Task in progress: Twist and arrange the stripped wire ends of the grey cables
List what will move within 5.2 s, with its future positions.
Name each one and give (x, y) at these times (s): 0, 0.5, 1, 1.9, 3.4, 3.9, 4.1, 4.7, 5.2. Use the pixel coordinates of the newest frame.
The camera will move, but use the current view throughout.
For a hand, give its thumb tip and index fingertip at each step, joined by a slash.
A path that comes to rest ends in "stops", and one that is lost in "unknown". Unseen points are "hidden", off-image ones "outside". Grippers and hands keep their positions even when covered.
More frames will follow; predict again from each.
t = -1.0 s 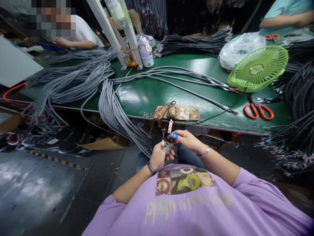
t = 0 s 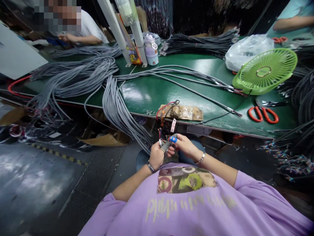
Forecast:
grey cable with stripped coloured wire ends: (161, 143) (160, 143) (159, 143) (163, 136) stops
left hand: (171, 142)/(170, 145) (169, 142)/(170, 144) (169, 142)/(169, 145) (173, 138)/(171, 141) (174, 137)/(172, 141) (174, 136)/(173, 141) (175, 136)/(173, 140) (173, 138)/(171, 142) (173, 135)/(171, 139)
right hand: (170, 137)/(172, 141) (170, 140)/(172, 141) (169, 139)/(174, 141) (175, 120)/(170, 127) (176, 119)/(171, 127) (177, 118)/(169, 125) stops

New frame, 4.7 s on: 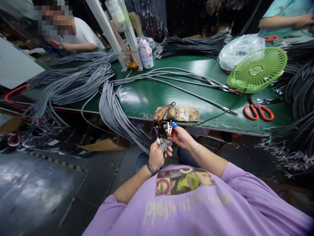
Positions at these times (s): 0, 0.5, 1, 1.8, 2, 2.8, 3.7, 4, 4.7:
right hand: (173, 121)/(167, 127) (173, 119)/(166, 126) (173, 118)/(168, 126) (172, 120)/(168, 127) (173, 119)/(168, 126) (167, 142)/(170, 142) (166, 144)/(167, 144) (167, 142)/(169, 142) (171, 121)/(167, 128)

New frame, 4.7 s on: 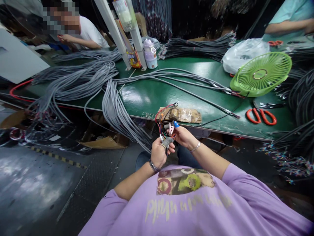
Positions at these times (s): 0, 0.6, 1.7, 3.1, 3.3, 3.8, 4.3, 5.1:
grey cable with stripped coloured wire ends: (161, 138) (161, 139) (165, 138) (164, 143) (167, 145) (162, 143) (162, 144) (158, 143)
left hand: (171, 138)/(170, 140) (171, 139)/(170, 142) (174, 139)/(174, 141) (173, 144)/(172, 147) (176, 147)/(175, 151) (171, 144)/(171, 147) (170, 143)/(170, 146) (167, 141)/(167, 144)

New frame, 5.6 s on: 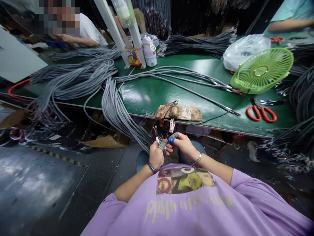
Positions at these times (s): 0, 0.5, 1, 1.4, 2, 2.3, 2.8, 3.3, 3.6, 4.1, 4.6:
grey cable with stripped coloured wire ends: (158, 141) (160, 136) (164, 135) (163, 139) (162, 136) (163, 137) (167, 142) (161, 139) (161, 137) (163, 135) (161, 139)
left hand: (167, 139)/(167, 142) (170, 137)/(170, 140) (173, 137)/(172, 140) (172, 139)/(172, 142) (170, 135)/(170, 138) (171, 136)/(171, 139) (174, 142)/(173, 145) (170, 139)/(169, 142) (170, 137)/(169, 139) (172, 136)/(171, 138) (170, 139)/(169, 141)
right hand: (170, 140)/(172, 140) (174, 124)/(172, 130) (174, 118)/(169, 125) (177, 119)/(169, 127) (175, 118)/(169, 125) (177, 117)/(169, 126) (171, 140)/(172, 140) (173, 135)/(174, 138) (176, 122)/(172, 129) (176, 118)/(170, 127) (178, 118)/(170, 126)

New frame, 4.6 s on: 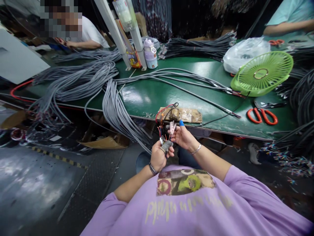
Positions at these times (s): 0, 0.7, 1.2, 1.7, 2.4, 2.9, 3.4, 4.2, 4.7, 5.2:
grey cable with stripped coloured wire ends: (161, 141) (162, 139) (161, 141) (160, 141) (161, 138) (161, 141) (158, 142) (167, 149) stops
left hand: (170, 141)/(169, 143) (170, 138)/(170, 141) (170, 140)/(169, 142) (169, 142)/(168, 142) (170, 139)/(169, 137) (169, 142)/(168, 140) (163, 142)/(166, 141) (172, 150)/(172, 152) (175, 149)/(174, 153) (175, 149)/(173, 151)
right hand: (178, 120)/(170, 128) (175, 121)/(169, 130) (179, 126)/(171, 133) (172, 139)/(174, 141) (175, 119)/(169, 127) (180, 122)/(173, 130) (179, 131)/(176, 135) (170, 146)/(173, 146) stops

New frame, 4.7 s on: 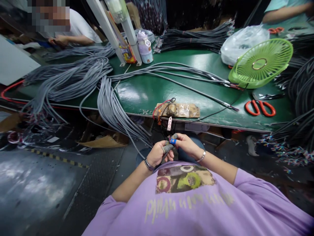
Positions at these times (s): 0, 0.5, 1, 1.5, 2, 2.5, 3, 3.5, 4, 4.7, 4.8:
grey cable with stripped coloured wire ends: (166, 144) (166, 143) (166, 143) (163, 140) (164, 142) (163, 141) (162, 141) (160, 139) (164, 136) stops
left hand: (173, 145)/(172, 148) (173, 145)/(171, 147) (173, 144)/(172, 146) (168, 139)/(167, 142) (171, 143)/(169, 146) (169, 141)/(167, 144) (166, 140)/(165, 141) (165, 138)/(164, 141) (170, 137)/(169, 140) stops
right hand: (170, 141)/(171, 142) (169, 141)/(171, 141) (170, 141)/(171, 141) (171, 140)/(172, 140) (166, 140)/(169, 140) (168, 138)/(170, 139) (168, 138)/(170, 139) (176, 123)/(174, 129) (172, 120)/(170, 127) (173, 114)/(167, 123) (173, 114)/(166, 123)

